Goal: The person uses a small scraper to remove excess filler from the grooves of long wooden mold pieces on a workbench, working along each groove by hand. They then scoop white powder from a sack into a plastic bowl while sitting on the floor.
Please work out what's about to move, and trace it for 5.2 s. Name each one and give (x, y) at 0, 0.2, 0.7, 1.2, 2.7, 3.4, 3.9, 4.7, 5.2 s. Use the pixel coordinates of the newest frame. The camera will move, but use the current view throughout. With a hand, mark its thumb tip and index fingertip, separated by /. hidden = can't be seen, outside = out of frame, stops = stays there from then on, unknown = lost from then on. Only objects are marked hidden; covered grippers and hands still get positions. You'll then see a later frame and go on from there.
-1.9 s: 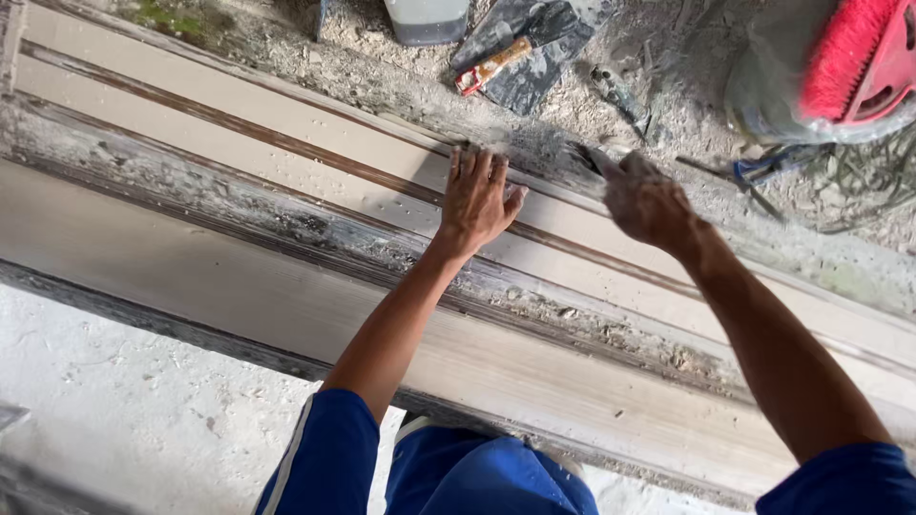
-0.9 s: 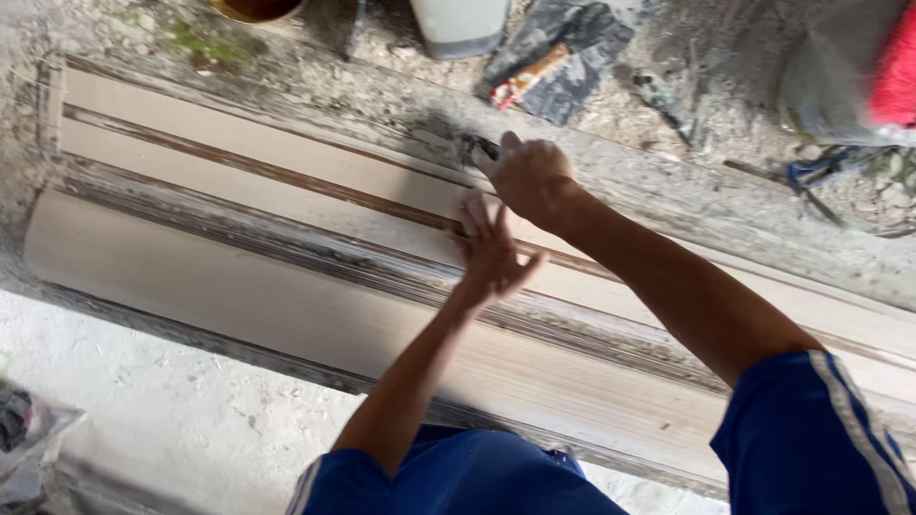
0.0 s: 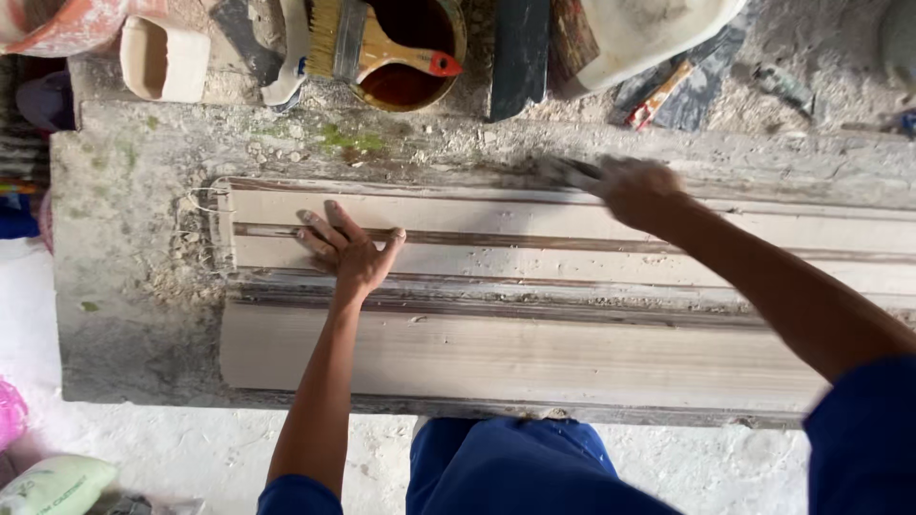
small gray metal scraper: (572, 173) (416, 166) (412, 171) (294, 189) (531, 180) outside (819, 507) (566, 441) (540, 437)
left hand: (405, 233)/(329, 205) (410, 239)/(337, 206) (388, 272)/(349, 229) (327, 316)/(296, 245) (410, 270)/(401, 234) (614, 248)/(598, 207) unknown
right hand: (597, 184)/(570, 171) (438, 183)/(418, 161) (410, 171)/(376, 163) (304, 205)/(304, 185) (538, 194)/(540, 189) outside (818, 503)/(825, 508) (557, 446)/(557, 448) (538, 448)/(536, 429)

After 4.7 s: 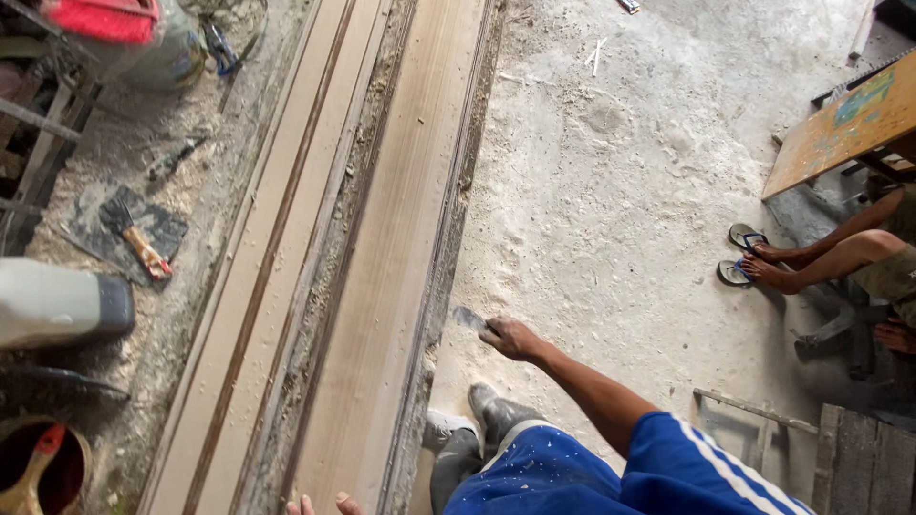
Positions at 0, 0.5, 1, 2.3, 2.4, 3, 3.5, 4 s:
small gray metal scraper: (474, 322) (453, 351) (440, 370) (348, 417) (339, 378) (182, 143) (190, 151) hidden
putty knife with red-tipped wooden handle: (136, 240) (136, 240) (136, 240) (136, 240) (136, 240) (136, 240) (150, 244) (293, 337)
left hand: (331, 467)/(299, 471) (359, 488)/(331, 490) outside outside outside (274, 400)/(216, 440) (278, 401)/(215, 443) (274, 423)/(229, 431)
right hand: (469, 334)/(478, 332) (452, 358)/(443, 355) (454, 379)/(457, 378) (365, 449)/(358, 418) (350, 407)/(341, 378) (202, 168)/(176, 136) (138, 234)/(143, 211) (319, 332)/(319, 303)

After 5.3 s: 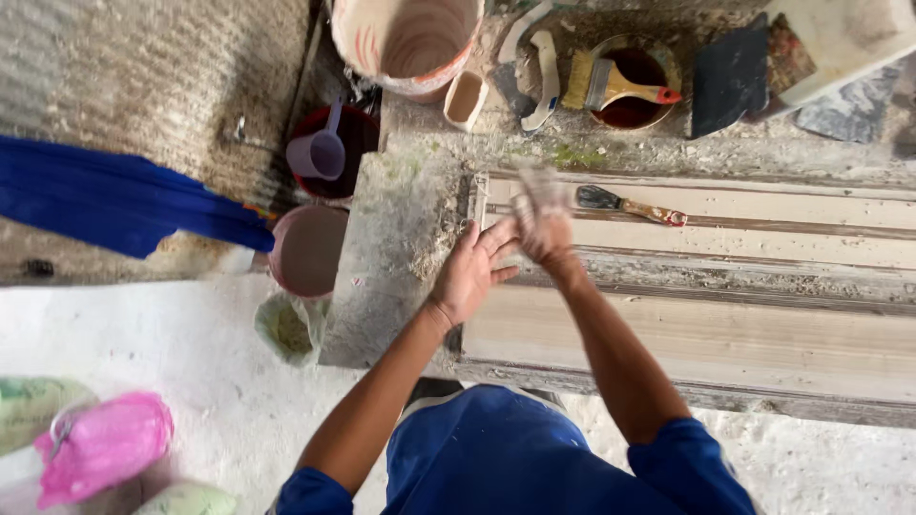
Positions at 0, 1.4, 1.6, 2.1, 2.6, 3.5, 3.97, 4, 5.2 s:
plaster-coated orange plastic bowl: (409, 37) (412, 28) (405, 39) (337, 113) (258, 334) (286, 305) (306, 294) (306, 293) (314, 253)
left hand: (467, 221)/(509, 222) (410, 60)/(404, 96) (410, 40)/(438, 85) (349, 174)/(360, 163) (271, 379)/(284, 366) (260, 359)/(274, 352) (282, 341)/(297, 340) (282, 340)/(296, 339) (305, 296)/(310, 292)
right hand: (511, 213)/(523, 176) (403, 399)/(409, 379) (412, 409)/(418, 389) (437, 423)/(440, 405) outside/(276, 502) (356, 179)/(357, 172) (367, 161)/(372, 155) (371, 165)/(374, 159) (347, 192)/(368, 198)

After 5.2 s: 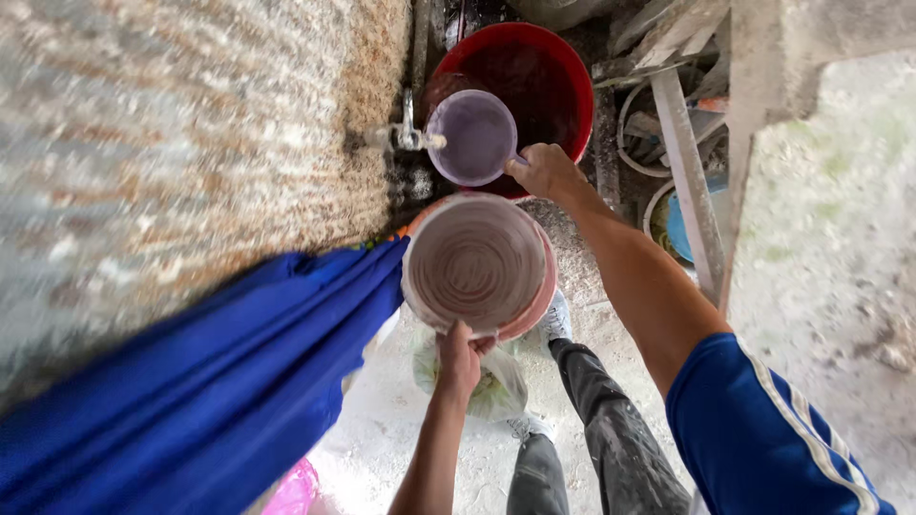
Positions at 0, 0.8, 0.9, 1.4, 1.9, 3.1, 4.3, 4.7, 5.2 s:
plaster-coated orange plastic bowl: (475, 266) (473, 321) (473, 327) (467, 335) (473, 347) (476, 352) (474, 317) (472, 318) (471, 327)
purple plastic water dipper: (472, 137) (513, 256) (507, 278) (503, 312) (530, 134) (512, 133) (543, 278) (539, 279) (529, 229)
left hand: (466, 324)/(463, 311) (474, 364)/(474, 350) (476, 373)/(477, 357) (477, 382)/(479, 368) (475, 410)/(475, 395) (475, 414)/(477, 401) (482, 363)/(471, 346) (481, 367)/(469, 348) (475, 383)/(472, 369)
right hand: (502, 162)/(525, 162) (549, 298)/(568, 276) (546, 314)/(559, 296) (545, 339)/(547, 331) (547, 164)/(562, 132) (528, 165)/(545, 155) (578, 329)/(593, 315) (574, 335)/(588, 321) (567, 271)/(568, 279)

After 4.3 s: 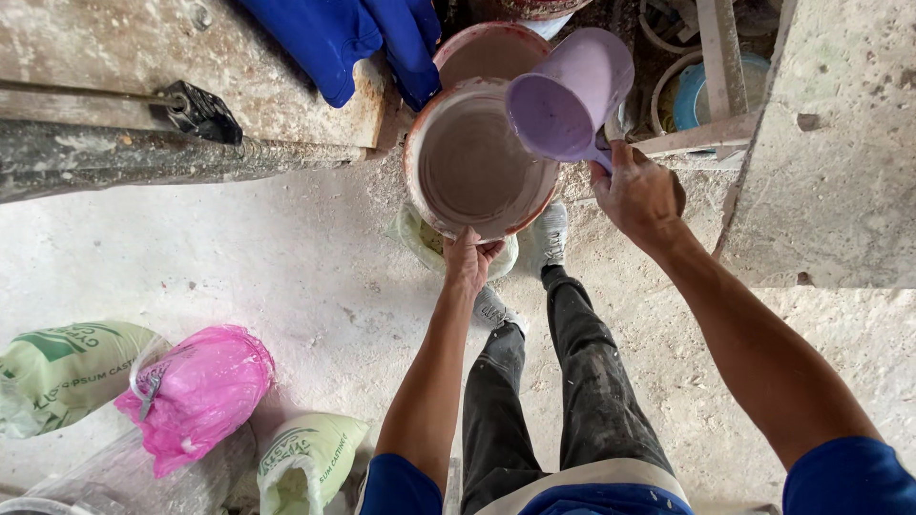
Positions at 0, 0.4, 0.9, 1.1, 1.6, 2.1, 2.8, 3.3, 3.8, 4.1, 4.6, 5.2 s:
plaster-coated orange plastic bowl: (479, 162) (476, 163) (473, 176) (470, 189) (468, 200) (462, 252) (329, 409) (273, 388) (255, 395) stops
purple plastic water dipper: (570, 94) (564, 97) (565, 26) outside outside outside hidden hidden hidden hidden hidden hidden
open light green sack of white powder: (308, 465) (308, 465) (308, 465) (308, 465) (308, 465) (308, 465) (308, 465) (308, 465) (299, 461) (296, 474) (290, 463) (292, 438)
left hand: (477, 229)/(464, 216) (475, 232)/(462, 218) (467, 249)/(464, 238) (461, 260)/(461, 249) (459, 267)/(459, 263) (445, 305)/(445, 312) (359, 434)/(359, 440) (322, 392)/(323, 398) (325, 472)/(330, 455) (287, 498)/(291, 484) (306, 482)/(311, 487) (326, 469)/(311, 464)
right hand: (594, 164)/(611, 153) (589, 171)/(605, 158) (599, 82)/(595, 99) outside/(577, 2) (451, 106)/(474, 104) (454, 190)/(478, 179) (344, 339)/(352, 319) (274, 345)/(275, 327) (258, 439)/(270, 419) (266, 479)/(272, 458) (292, 438)/(276, 422) (291, 409)/(303, 405)

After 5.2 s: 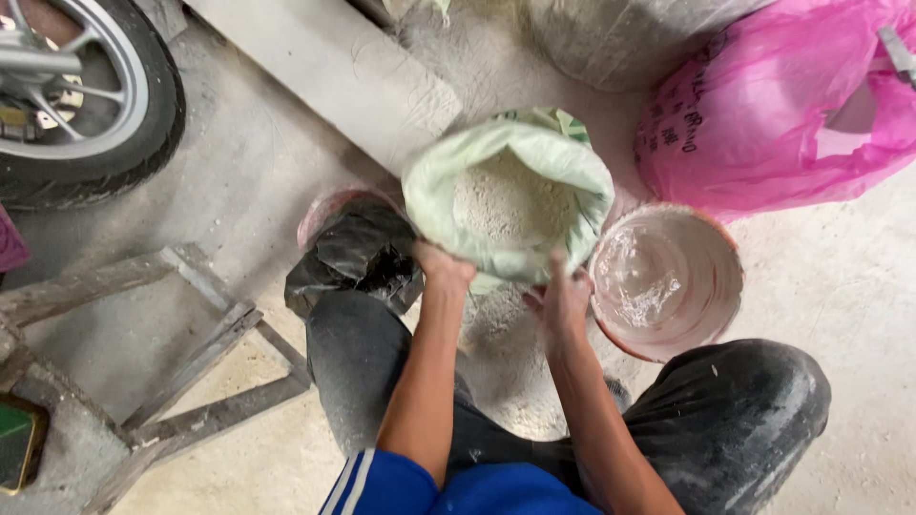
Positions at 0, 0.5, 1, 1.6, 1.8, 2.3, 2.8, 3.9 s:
open light green sack of white powder: (508, 199) (524, 202) (516, 194) (520, 182) stops
left hand: (428, 220)/(448, 197) (450, 151)/(426, 147) (444, 163)/(430, 165) (461, 160)/(403, 134) (448, 192)/(426, 205) (480, 215)/(443, 230) (471, 233)/(461, 234) (491, 218)/(471, 231)
right hand: (568, 258)/(546, 256) (546, 266)/(556, 269) (590, 91)/(586, 119) (486, 183)/(496, 180) (439, 185)/(445, 167) (497, 170)/(512, 150) (490, 225)/(480, 213) (707, 260)/(678, 249)

